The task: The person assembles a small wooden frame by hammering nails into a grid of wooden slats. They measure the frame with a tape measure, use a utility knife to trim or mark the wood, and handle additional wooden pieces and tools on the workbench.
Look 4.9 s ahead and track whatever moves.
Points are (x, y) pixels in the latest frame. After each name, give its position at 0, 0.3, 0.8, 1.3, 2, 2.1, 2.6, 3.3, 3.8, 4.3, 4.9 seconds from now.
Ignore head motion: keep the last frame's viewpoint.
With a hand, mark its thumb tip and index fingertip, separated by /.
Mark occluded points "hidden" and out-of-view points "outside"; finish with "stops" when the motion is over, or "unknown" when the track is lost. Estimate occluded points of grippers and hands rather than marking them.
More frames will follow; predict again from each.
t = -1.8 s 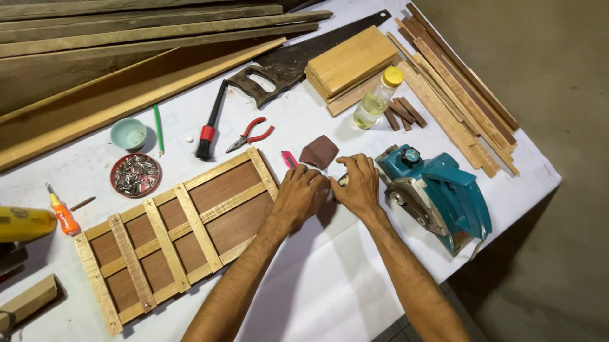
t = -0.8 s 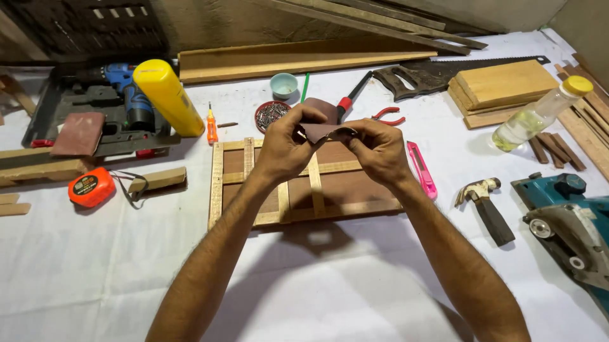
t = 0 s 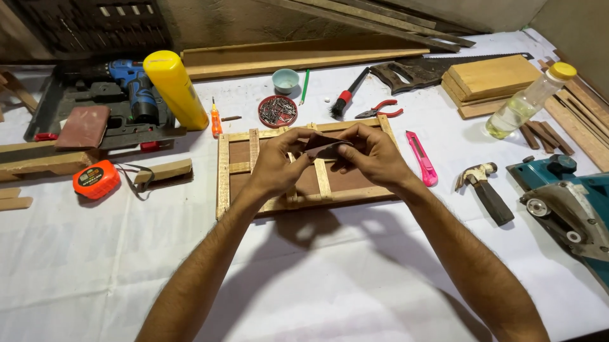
small dark brown sandpaper piece: (326, 146) (322, 173) (317, 157) (313, 147) (315, 162) (312, 149) (308, 137) (313, 156) (308, 135) (313, 170) (308, 133)
left hand: (316, 155)/(319, 139) (317, 185)/(318, 173) (300, 168)/(311, 159) (301, 157)/(307, 152) (299, 174)/(309, 167) (299, 161)/(305, 158) (294, 149)/(300, 150) (304, 170)/(307, 163) (296, 145)/(300, 142) (300, 186)/(305, 179) (298, 144)/(298, 139)
right hand: (341, 148)/(336, 143) (336, 183)/(327, 169) (331, 170)/(319, 155) (329, 160)/(316, 146) (332, 177)/(319, 159) (331, 163)/(316, 147) (328, 153)/(312, 137) (332, 172)/(319, 154) (328, 152)/(312, 134) (334, 188)/(321, 169) (327, 146)/(314, 132)

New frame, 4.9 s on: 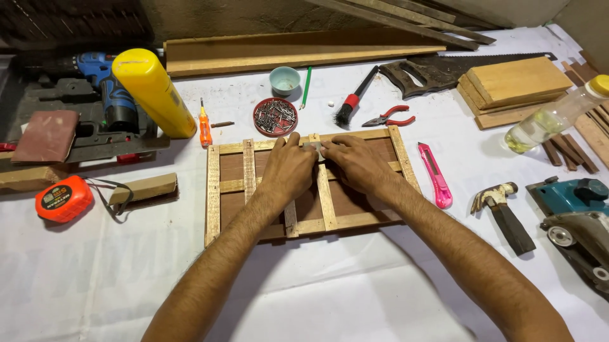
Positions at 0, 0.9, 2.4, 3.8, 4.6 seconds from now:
claw hammer with black handle: (504, 215) (504, 215) (507, 211) (361, 120) (386, 131)
small dark brown sandpaper piece: (318, 151) (315, 162) (466, 163) (472, 150) (472, 150)
left hand: (305, 162)/(305, 156) (298, 177)/(307, 170) (465, 174)/(466, 162) (329, 187)/(318, 167) (332, 183)/(322, 163)
right hand: (338, 164)/(323, 148) (337, 181)/(322, 161) (489, 192)/(523, 184) (354, 129)/(358, 136) (381, 141)/(385, 136)

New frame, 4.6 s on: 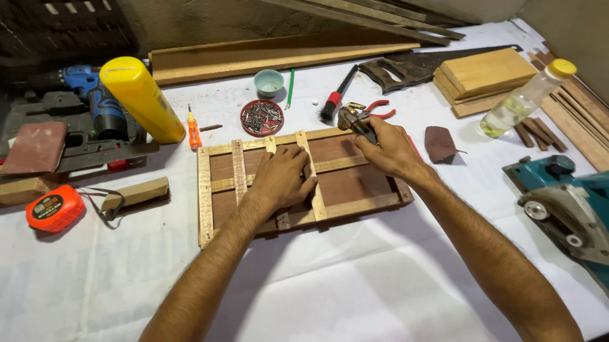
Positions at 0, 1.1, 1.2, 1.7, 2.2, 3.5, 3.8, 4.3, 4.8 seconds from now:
claw hammer with black handle: (362, 128) (464, 183) (472, 187) stops
orange tape measure: (55, 209) (55, 209) (55, 209) (55, 209) (55, 209) (77, 205) (61, 218) (126, 181) (237, 137)
left hand: (313, 181)/(303, 163) (389, 187)/(390, 167) (372, 183)/(369, 162) (315, 231)/(297, 178) (317, 234)/(299, 184) (82, 224)/(23, 212) (67, 237)/outside (126, 236)/(36, 175) (234, 203)/(213, 118)
right hand: (357, 138)/(361, 133) (432, 179)/(436, 159) (403, 173)/(406, 159) (327, 236)/(314, 178) (325, 237)/(314, 185) (68, 228)/(78, 201) (63, 223)/(73, 187) (110, 204)/(115, 163) (256, 145)/(246, 136)

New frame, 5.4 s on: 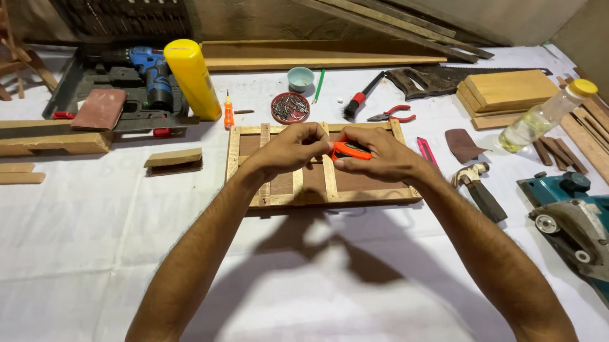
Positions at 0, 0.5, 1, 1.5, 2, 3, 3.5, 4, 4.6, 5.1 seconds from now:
orange tape measure: (351, 152) (372, 159) (370, 160) (366, 159) (366, 159) (361, 159) (335, 142) (175, 205) (155, 234) (154, 213)
left hand: (331, 145)/(325, 151) (311, 157)/(308, 158) (309, 160)/(307, 159) (304, 154)/(306, 151) (321, 176)/(311, 151) (330, 189)/(320, 150) (288, 141)/(288, 132) (142, 214)/(144, 201) (126, 230)/(127, 214) (206, 169)/(204, 159)
right hand: (338, 166)/(342, 153) (359, 164)/(356, 157) (358, 164)/(354, 159) (351, 161)/(353, 161) (351, 161)/(352, 161) (348, 160)/(348, 161) (315, 153)/(321, 133) (170, 245)/(155, 197) (155, 261)/(144, 212) (278, 160)/(283, 143)

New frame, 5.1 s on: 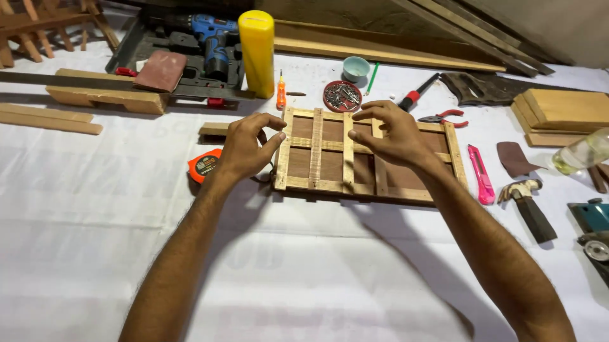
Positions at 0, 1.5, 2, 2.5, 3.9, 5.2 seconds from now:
claw hammer with black handle: (528, 207) (528, 207) (528, 207) (528, 207) (511, 210) (440, 146)
small metal nail: hidden hidden (362, 96) (394, 90) (534, 165) (387, 156)
left hand: (284, 135)/(283, 125) (322, 103)/(328, 95) (353, 92)/(351, 84) (389, 92)/(386, 93) (533, 169)/(532, 161) (385, 156)/(385, 155)
right hand: (351, 136)/(355, 122) (344, 118)/(348, 121) (363, 95)/(362, 107) (404, 76)/(401, 97) (517, 221)/(526, 207) (439, 150)/(439, 156)

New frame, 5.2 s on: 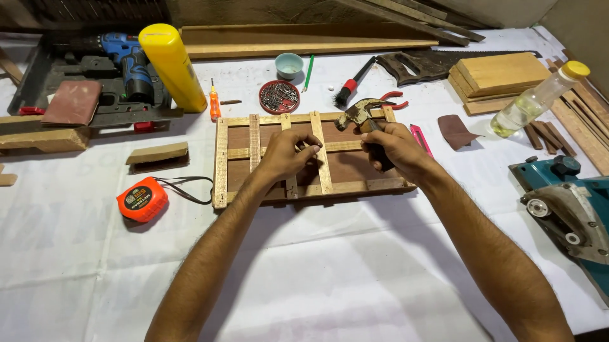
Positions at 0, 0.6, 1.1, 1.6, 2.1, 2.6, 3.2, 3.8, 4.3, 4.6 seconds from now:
claw hammer with black handle: (370, 130) (375, 148) (369, 156) (365, 160) (358, 162) (357, 172) (359, 170) (360, 170) (366, 156) (355, 173)
small metal nail: (319, 147) (329, 180) (328, 180) (327, 179) (326, 177) (327, 180) (328, 180) (328, 180) (327, 182) hidden
left hand: (316, 149)/(318, 147) (327, 182)/(327, 178) (324, 188)/(324, 183) (325, 184)/(326, 178) (327, 183)/(327, 177) (327, 186)/(329, 179) (327, 187)/(327, 180) (327, 186)/(327, 182) (326, 194)/(329, 174) (326, 190)/(325, 161)
right hand: (364, 136)/(366, 142) (376, 163)/(376, 166) (371, 170)/(374, 176) (367, 173)/(370, 176) (359, 173)/(354, 165) (359, 182)/(362, 184) (359, 179)/(362, 184) (360, 181)/(358, 179) (368, 166)/(369, 174) (355, 180)/(353, 176)

